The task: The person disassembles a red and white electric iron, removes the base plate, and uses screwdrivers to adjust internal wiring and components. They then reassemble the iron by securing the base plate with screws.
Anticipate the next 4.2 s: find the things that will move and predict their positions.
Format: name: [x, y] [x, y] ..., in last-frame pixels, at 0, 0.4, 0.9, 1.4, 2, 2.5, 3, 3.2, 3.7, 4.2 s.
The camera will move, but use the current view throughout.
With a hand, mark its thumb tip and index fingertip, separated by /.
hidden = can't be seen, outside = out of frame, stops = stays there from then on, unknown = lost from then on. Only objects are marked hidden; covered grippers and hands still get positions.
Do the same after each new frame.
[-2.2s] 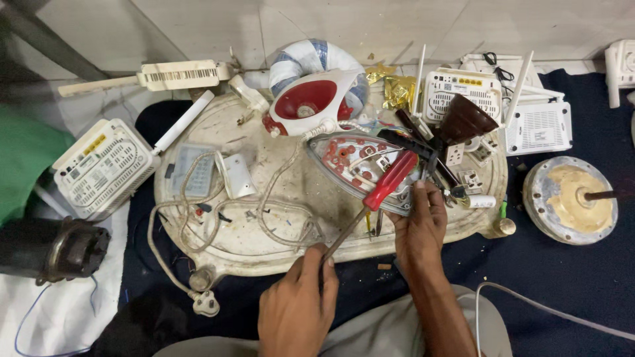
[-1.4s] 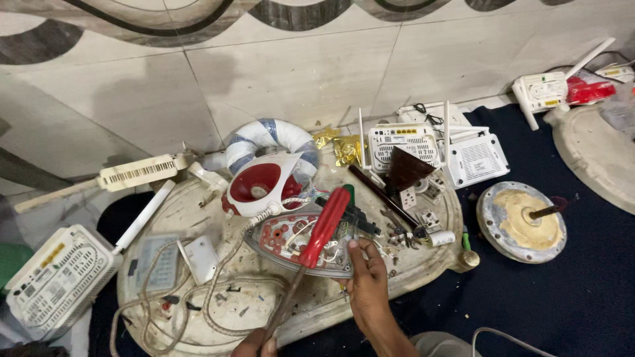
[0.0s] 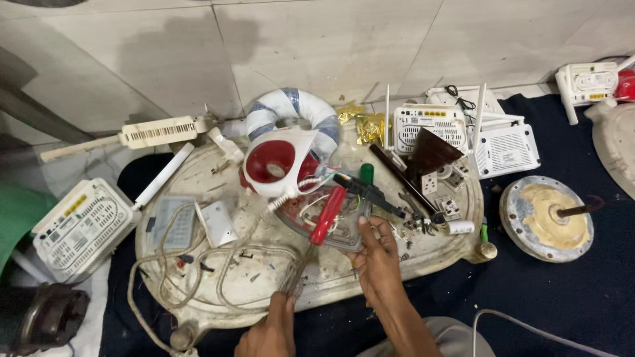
red-handled screwdriver: [315, 243] [311, 247] [313, 223] [266, 207] [255, 235] [304, 234] [356, 199] [353, 203] stops
metal iron base plate with wiring: [322, 220] [328, 223] [323, 253] [313, 286] [305, 293] [299, 309] [298, 297] stops
red and white iron housing: [280, 165] [272, 176] [269, 207] [258, 225] stops
dark gray plastic iron cover: [369, 195] [365, 198] [361, 213] [351, 237] [361, 264] stops
left hand: [290, 310]/[281, 301] [291, 313]/[282, 305] [293, 294]/[304, 291] [302, 273]/[297, 255] [290, 274]/[285, 268] [292, 281]/[286, 262] [297, 315]/[296, 305] [298, 307]/[293, 303] [299, 301]/[290, 294] [299, 300]/[290, 291]
right hand: [362, 224]/[361, 225] [363, 231]/[362, 232] [353, 246]/[355, 245] [330, 285]/[329, 283] [325, 282]/[328, 270] [304, 293]/[301, 279] [313, 280]/[308, 272] [309, 283]/[304, 274] stops

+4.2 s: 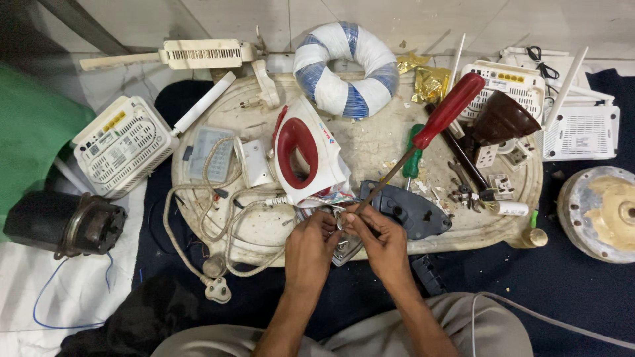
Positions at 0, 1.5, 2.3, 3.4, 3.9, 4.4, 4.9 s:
red-handled screwdriver: [418, 144] [410, 202] [417, 207] [449, 175] [434, 177] [419, 178] [405, 180]
metal iron base plate with wiring: [336, 230] [320, 214] [321, 214] [313, 211] [329, 220] [331, 220] [315, 216]
left hand: [339, 234]/[332, 223] [438, 220]/[416, 167] [458, 205]/[433, 212] [508, 161]/[474, 195] [494, 185]/[473, 201] [523, 217]/[501, 223] [441, 157]/[426, 192]
right hand: [352, 219]/[346, 209] [355, 231]/[353, 215] [361, 220]/[372, 199] [354, 224]/[362, 215] [354, 231]/[356, 214] stops

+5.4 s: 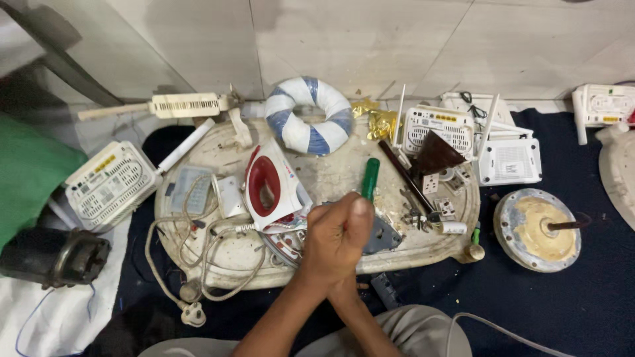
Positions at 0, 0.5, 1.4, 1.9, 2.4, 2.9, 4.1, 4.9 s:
red-handled screwdriver: hidden hidden [346, 227] [327, 215] [293, 213] [330, 182] [347, 183] [348, 185]
metal iron base plate with wiring: [286, 245] [287, 239] [284, 235] [293, 244] [302, 256] [319, 259] [298, 246] [294, 247]
dark gray plastic iron cover: [381, 235] [381, 235] [381, 235] [381, 235] [381, 235] [381, 235] [347, 229] [351, 237]
left hand: [365, 203]/[364, 224] [362, 198]/[361, 232] [355, 248]/[356, 215] [349, 236]/[331, 202] [309, 229]/[299, 197] [326, 247]/[323, 217] [313, 270]/[315, 256] [299, 259]/[298, 256]
right hand: [322, 246]/[322, 230] [331, 244]/[332, 232] [320, 250]/[332, 236] [320, 251]/[323, 239] [314, 246]/[318, 232] [344, 237]/[338, 235] [372, 236]/[366, 209] [323, 265]/[320, 263]

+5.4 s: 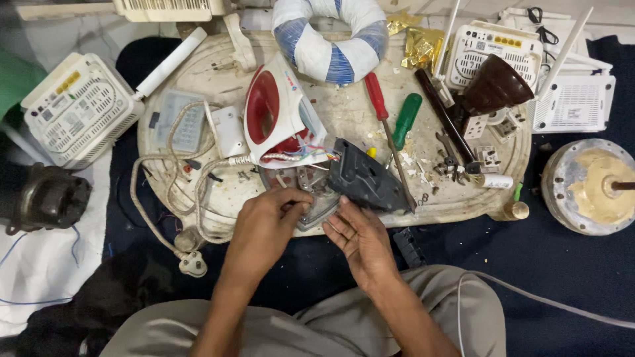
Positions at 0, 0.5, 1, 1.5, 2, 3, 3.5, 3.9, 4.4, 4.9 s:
metal iron base plate with wiring: [306, 192] [308, 193] [303, 192] [303, 192] [305, 197] [304, 186] [292, 180] [295, 170] [310, 161] [316, 161]
red and white iron housing: [278, 111] [278, 111] [278, 111] [278, 111] [281, 107] [293, 99] [301, 89] [304, 89] [316, 77] [327, 77]
dark gray plastic iron cover: [369, 178] [373, 173] [368, 163] [368, 167] [355, 161] [359, 162] [359, 173] [345, 199] [346, 200] [347, 205]
left hand: [305, 204]/[307, 196] [295, 199]/[299, 190] [292, 211]/[281, 205] [301, 214]/[292, 201] [288, 207]/[291, 190] [321, 212]/[280, 182] [283, 187]/[271, 159] [272, 176]/[267, 150] [277, 177]/[275, 150] [272, 175]/[277, 152]
right hand: [347, 205]/[345, 204] [366, 180]/[347, 182] [339, 199]/[343, 180] [352, 190]/[350, 186] [328, 202]/[351, 166] [342, 200]/[347, 187] [339, 207]/[347, 175] [330, 199]/[334, 168] [327, 200]/[331, 186] [323, 207]/[328, 196]

